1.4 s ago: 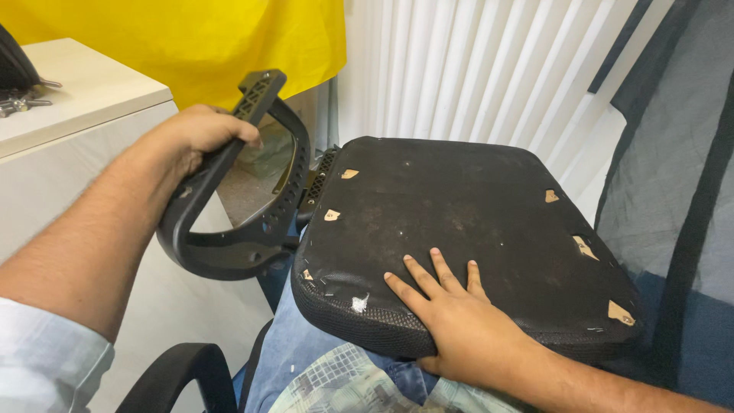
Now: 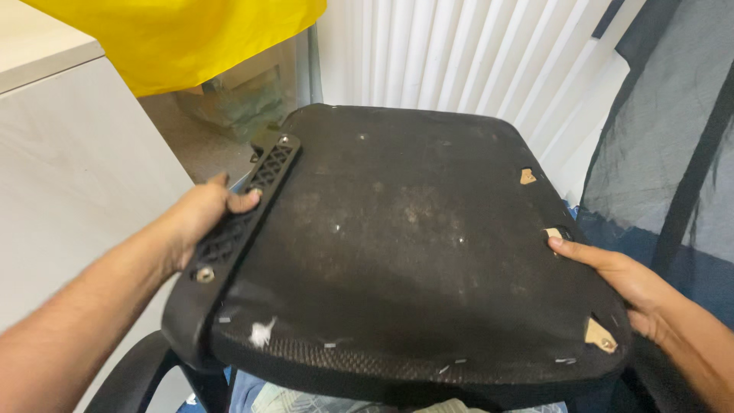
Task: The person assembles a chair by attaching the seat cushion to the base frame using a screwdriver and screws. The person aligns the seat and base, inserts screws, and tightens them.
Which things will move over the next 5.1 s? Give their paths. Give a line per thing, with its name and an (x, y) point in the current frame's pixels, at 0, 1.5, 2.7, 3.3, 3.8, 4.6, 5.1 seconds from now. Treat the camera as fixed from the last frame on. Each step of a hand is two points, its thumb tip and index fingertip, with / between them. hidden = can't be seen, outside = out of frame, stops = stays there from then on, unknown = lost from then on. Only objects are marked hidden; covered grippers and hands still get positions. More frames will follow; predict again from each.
black plastic armrest with lattice bracket: (252, 197) (236, 209) (253, 210) (249, 219) stops
black chair seat cushion: (407, 235) (390, 229) (394, 221) stops
left hand: (254, 192)/(249, 187) (248, 365)/(180, 285) (249, 183)/(256, 177) (255, 203)/(242, 182) (256, 204)/(241, 181) (229, 198)/(262, 211) (223, 207)/(258, 220)
right hand: (556, 246)/(537, 264) (276, 193)/(263, 163) (280, 192)/(270, 168) (279, 199)/(267, 177) (280, 202)/(270, 185) (280, 199)/(269, 184) (279, 205)/(255, 185)

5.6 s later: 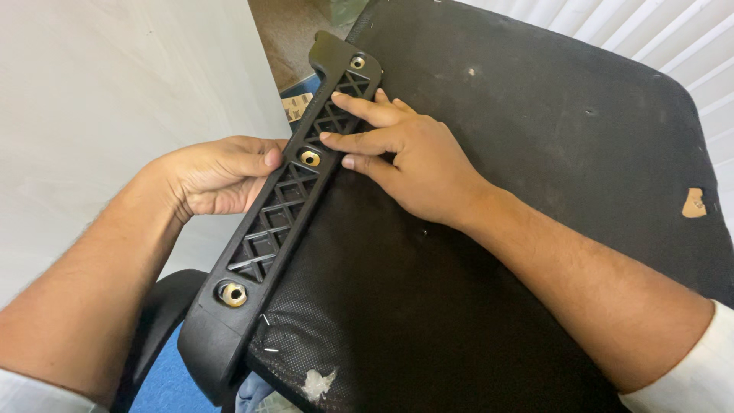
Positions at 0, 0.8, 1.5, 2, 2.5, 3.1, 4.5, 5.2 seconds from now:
black plastic armrest with lattice bracket: (302, 172) (305, 177) (302, 179) (304, 168) (308, 165) (311, 156) (322, 156) (361, 137)
left hand: (273, 149)/(323, 159) (279, 153)/(324, 164) (278, 160)/(320, 169) (287, 147)/(321, 155) (290, 141)/(319, 153) (294, 133)/(322, 149) (289, 154)/(327, 165) (332, 137)/(362, 155)
right hand: (347, 162)/(321, 140) (354, 160)/(356, 103) (350, 165)/(350, 107) (356, 180)/(318, 162) (358, 181)/(324, 167) (352, 186)/(322, 172) (365, 175)/(333, 161) (403, 155)/(372, 142)

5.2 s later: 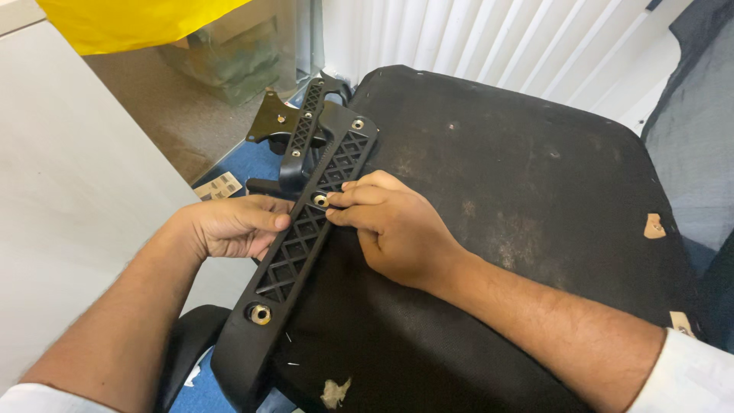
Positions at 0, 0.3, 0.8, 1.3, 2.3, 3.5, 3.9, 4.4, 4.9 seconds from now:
black plastic armrest with lattice bracket: (314, 211) (308, 213) (293, 221) (289, 223) (282, 230) (280, 239) stops
left hand: (285, 217)/(315, 223) (273, 218)/(305, 224) (257, 229)/(288, 234) (263, 229)/(277, 233) (250, 241)/(281, 239) (246, 251)/(284, 247) (243, 249)/(283, 243) (241, 247)/(280, 244) (246, 253)/(276, 244)
right hand: (361, 221)/(330, 217) (357, 222)/(325, 218) (345, 232)/(309, 230) (341, 235)/(312, 230) (341, 231)/(308, 227) (336, 231)/(307, 237) (337, 233)/(306, 237) (337, 233)/(301, 233) (341, 226)/(311, 214)

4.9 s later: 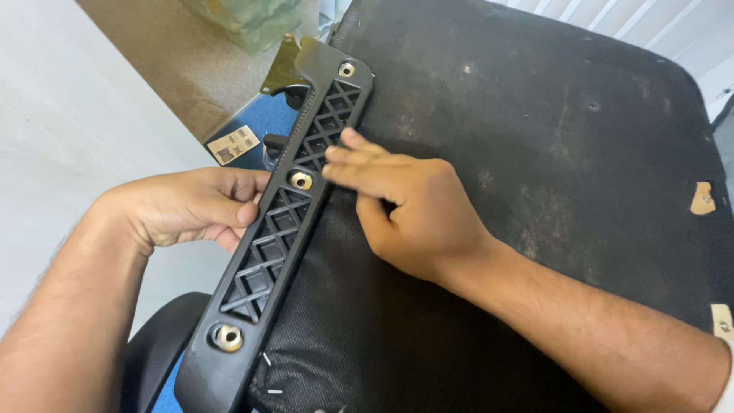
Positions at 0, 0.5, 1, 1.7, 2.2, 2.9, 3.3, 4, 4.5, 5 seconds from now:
black plastic armrest with lattice bracket: (294, 195) (291, 191) (293, 188) (293, 185) (295, 182) (299, 180) (302, 181) (300, 183) (296, 193) (289, 225)
left hand: (259, 209)/(295, 200) (245, 215)/(286, 205) (250, 209)/(292, 200) (254, 203)/(294, 193) (257, 189)/(303, 193) (262, 184)/(305, 188) (268, 181)/(299, 194) (266, 193)/(301, 195) (260, 200)/(297, 210) (250, 229)/(281, 246)
right hand: (367, 190)/(333, 173) (366, 185)/(328, 155) (366, 185)/(332, 152) (367, 184)/(325, 153) (371, 181)/(329, 152) (371, 175)/(335, 147) (371, 175)/(335, 147) (372, 188)/(327, 155) (364, 209)/(317, 186) (375, 238)/(315, 219)

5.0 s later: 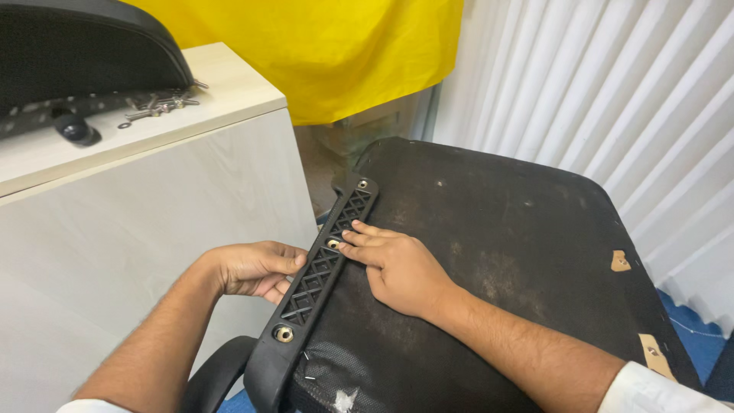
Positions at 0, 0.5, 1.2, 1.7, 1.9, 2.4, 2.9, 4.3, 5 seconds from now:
black plastic armrest with lattice bracket: (327, 254) (333, 261) (331, 258) (327, 249) (325, 245) (327, 241) (326, 241) (298, 258) (298, 258)
silver screw: hidden hidden hidden hidden (182, 97) (271, 225) (268, 293) (274, 240) (334, 264)
black-handled flathead screwdriver: (75, 128) (75, 128) (75, 128) (75, 128) (75, 128) (75, 128) (75, 128) (75, 128) (59, 102)
left hand: (305, 254)/(320, 277) (300, 258)/(300, 264) (180, 107)/(178, 95) (186, 101)/(189, 88) (175, 98)/(172, 90) (263, 223)/(269, 224) (272, 312)/(276, 291) (273, 233)/(241, 235) (84, 112)/(44, 100)
right hand: (374, 263)/(341, 247) (374, 266)/(340, 250) (377, 263)/(343, 250) (376, 260)/(344, 244) (378, 257)/(345, 241) (380, 256)/(349, 240) (378, 259)/(346, 240) (281, 246)/(273, 238) (315, 241)/(308, 252)

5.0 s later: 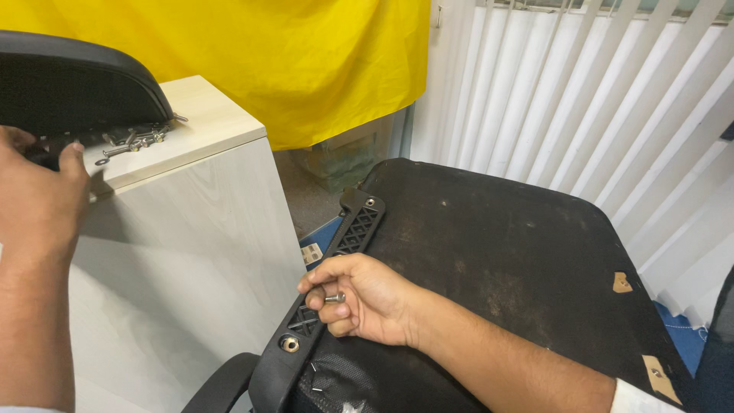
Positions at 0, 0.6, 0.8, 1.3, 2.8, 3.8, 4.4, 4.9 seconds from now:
black plastic armrest with lattice bracket: (326, 264) (326, 264) (326, 264) (326, 264) (324, 281) (324, 285) (325, 284) (313, 286)
silver screw: (335, 298) (327, 293) (328, 286) (337, 263) (421, 271) (338, 328) (313, 347) (315, 311)
black-handled flathead screwdriver: (48, 151) (15, 182) outside (251, 194) (412, 299) stops
left hand: (73, 160)/(33, 151) (41, 194)/(31, 198) (20, 208)/(22, 224) (259, 225)/(227, 195) (251, 357)/(292, 343) (254, 375)/(302, 352) (257, 376)/(301, 350) (256, 372)/(304, 345)
right hand: (314, 276)/(308, 288) (305, 257)/(306, 280) (308, 251)/(315, 275) (325, 206)/(300, 243) (422, 271)/(405, 275) (338, 344)/(331, 332) (318, 362)/(311, 346) (322, 310)/(319, 309)

